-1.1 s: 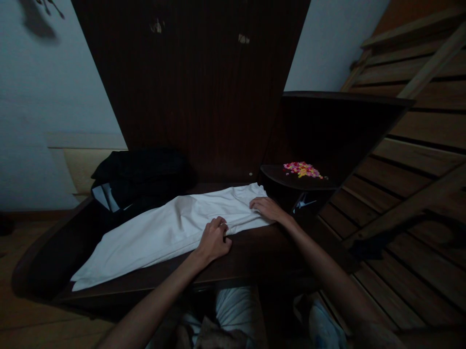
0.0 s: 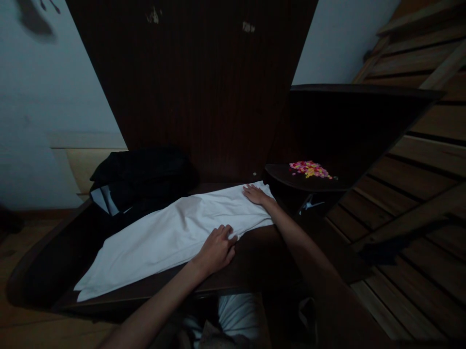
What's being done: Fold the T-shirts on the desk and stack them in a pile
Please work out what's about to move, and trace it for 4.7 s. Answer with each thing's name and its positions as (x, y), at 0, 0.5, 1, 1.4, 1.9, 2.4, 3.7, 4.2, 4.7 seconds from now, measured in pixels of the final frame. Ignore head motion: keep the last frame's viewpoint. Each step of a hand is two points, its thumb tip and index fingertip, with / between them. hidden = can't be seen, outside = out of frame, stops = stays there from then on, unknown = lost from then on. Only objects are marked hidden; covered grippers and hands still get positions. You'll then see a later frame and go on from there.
white T-shirt: (186, 224) (186, 224) (187, 224) (189, 223) (191, 225) (199, 225) (197, 230) (194, 227) (194, 226)
left hand: (233, 248)/(238, 243) (228, 233)/(235, 232) (236, 237)/(234, 239) (212, 252)/(226, 241) (227, 247)/(233, 235) (212, 224)/(213, 220) (153, 230)/(137, 238) (130, 211)/(123, 203) unknown
right hand: (244, 192)/(243, 188) (273, 225)/(262, 216) (271, 217)/(264, 216) (278, 227)/(266, 222) (242, 210)/(237, 203) (250, 207)/(244, 200) (249, 208)/(244, 200) (248, 209)/(243, 200) (245, 213)/(241, 203)

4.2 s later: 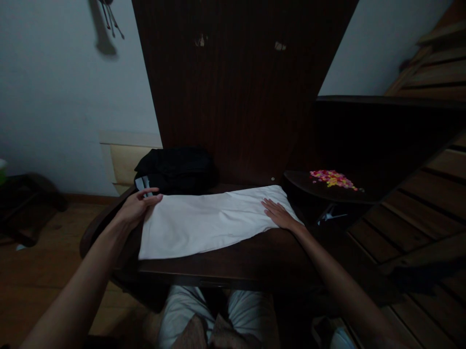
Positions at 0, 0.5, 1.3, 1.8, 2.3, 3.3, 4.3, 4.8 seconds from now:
right hand: (264, 212)/(259, 203) (261, 216)/(257, 206) (261, 217)/(258, 207) (262, 217)/(258, 207) (261, 217)/(258, 207) (248, 220)/(245, 214) (155, 247)/(157, 244) (149, 264)/(153, 261)

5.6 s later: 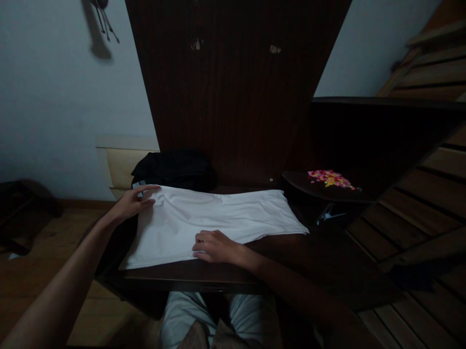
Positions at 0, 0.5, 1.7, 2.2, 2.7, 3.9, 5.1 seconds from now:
left hand: (159, 200)/(159, 190) (156, 200)/(157, 189) (156, 201)/(148, 196) (152, 197)/(149, 204) (150, 213)/(136, 198) (171, 250)/(163, 255) (199, 213)/(199, 200)
right hand: (195, 255)/(198, 252) (193, 258)/(195, 256) (190, 250)/(193, 223) (188, 259)/(187, 227) (210, 237)/(208, 220) (198, 247)/(194, 228) (228, 209)/(231, 200)

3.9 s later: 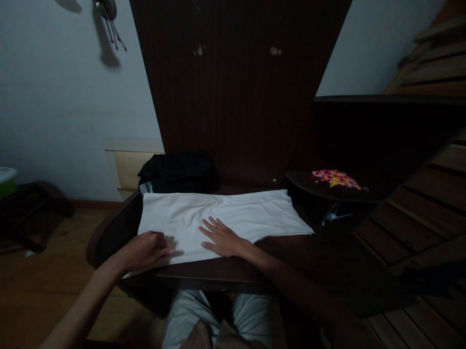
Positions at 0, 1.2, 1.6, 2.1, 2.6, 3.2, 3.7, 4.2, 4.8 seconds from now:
white T-shirt: (213, 225) (211, 226) (211, 226) (211, 226) (211, 226) (213, 227) (217, 226) (233, 223) (248, 215)
left hand: (176, 248)/(168, 253) (203, 212)/(202, 200) (216, 212)/(216, 203) (214, 213)/(214, 203) (207, 211)/(210, 203) (171, 201)/(155, 204) (190, 184)/(188, 178) (205, 169)/(203, 166) (236, 195)/(231, 183)
right hand: (202, 246)/(198, 228) (231, 209)/(234, 200) (235, 223)/(234, 211) (287, 199)/(289, 198) (280, 204)/(283, 199) (235, 217)/(233, 208) (219, 209)/(226, 199) (223, 196)/(216, 200) (246, 197)/(245, 192)

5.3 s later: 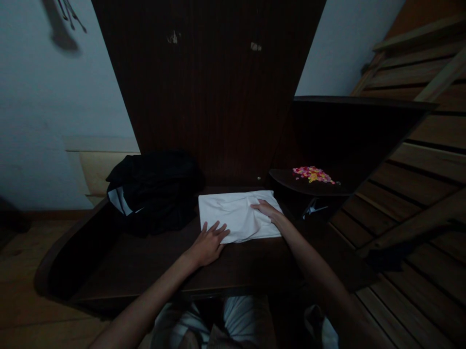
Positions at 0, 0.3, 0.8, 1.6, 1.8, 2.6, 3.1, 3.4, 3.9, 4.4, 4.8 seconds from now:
left hand: (221, 246)/(230, 233) (187, 243)/(207, 231) (200, 241)/(213, 223) (191, 243)/(212, 232) (188, 244)/(212, 231) (193, 241)/(213, 233) (193, 252)/(218, 239) (222, 217)/(225, 211) (228, 215)/(222, 205) (224, 213)/(220, 204) (224, 213)/(219, 204)
right hand: (250, 208)/(249, 204) (234, 210)/(233, 204) (241, 209)/(237, 200) (267, 224)/(265, 204) (261, 212)/(258, 201) (271, 225)/(271, 196) (273, 217)/(270, 206) (247, 203)/(246, 198) (253, 205)/(256, 199) (277, 208)/(275, 204) (271, 209)/(268, 207)

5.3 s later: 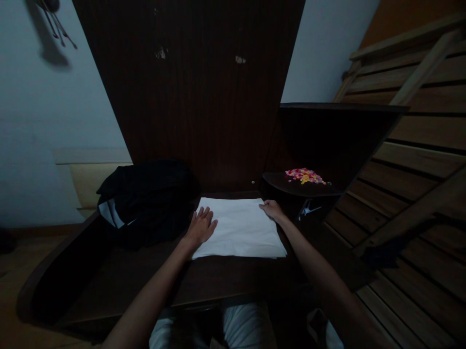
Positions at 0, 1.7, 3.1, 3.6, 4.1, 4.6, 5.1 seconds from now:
white T-shirt: (235, 228) (234, 229) (233, 225) (234, 229) (235, 234) (240, 241) (239, 242)
left hand: (216, 221)/(213, 214) (214, 226)/(218, 226) (229, 255)/(229, 258) (248, 282)/(239, 277) (239, 286)/(240, 254) (228, 240)/(228, 233) (239, 245)/(233, 227)
right hand: (259, 206)/(261, 209) (257, 216)/(260, 219) (265, 221)/(259, 209) (268, 231)/(263, 220) (264, 232)/(261, 220) (258, 221)/(260, 215) (236, 208)/(237, 201)

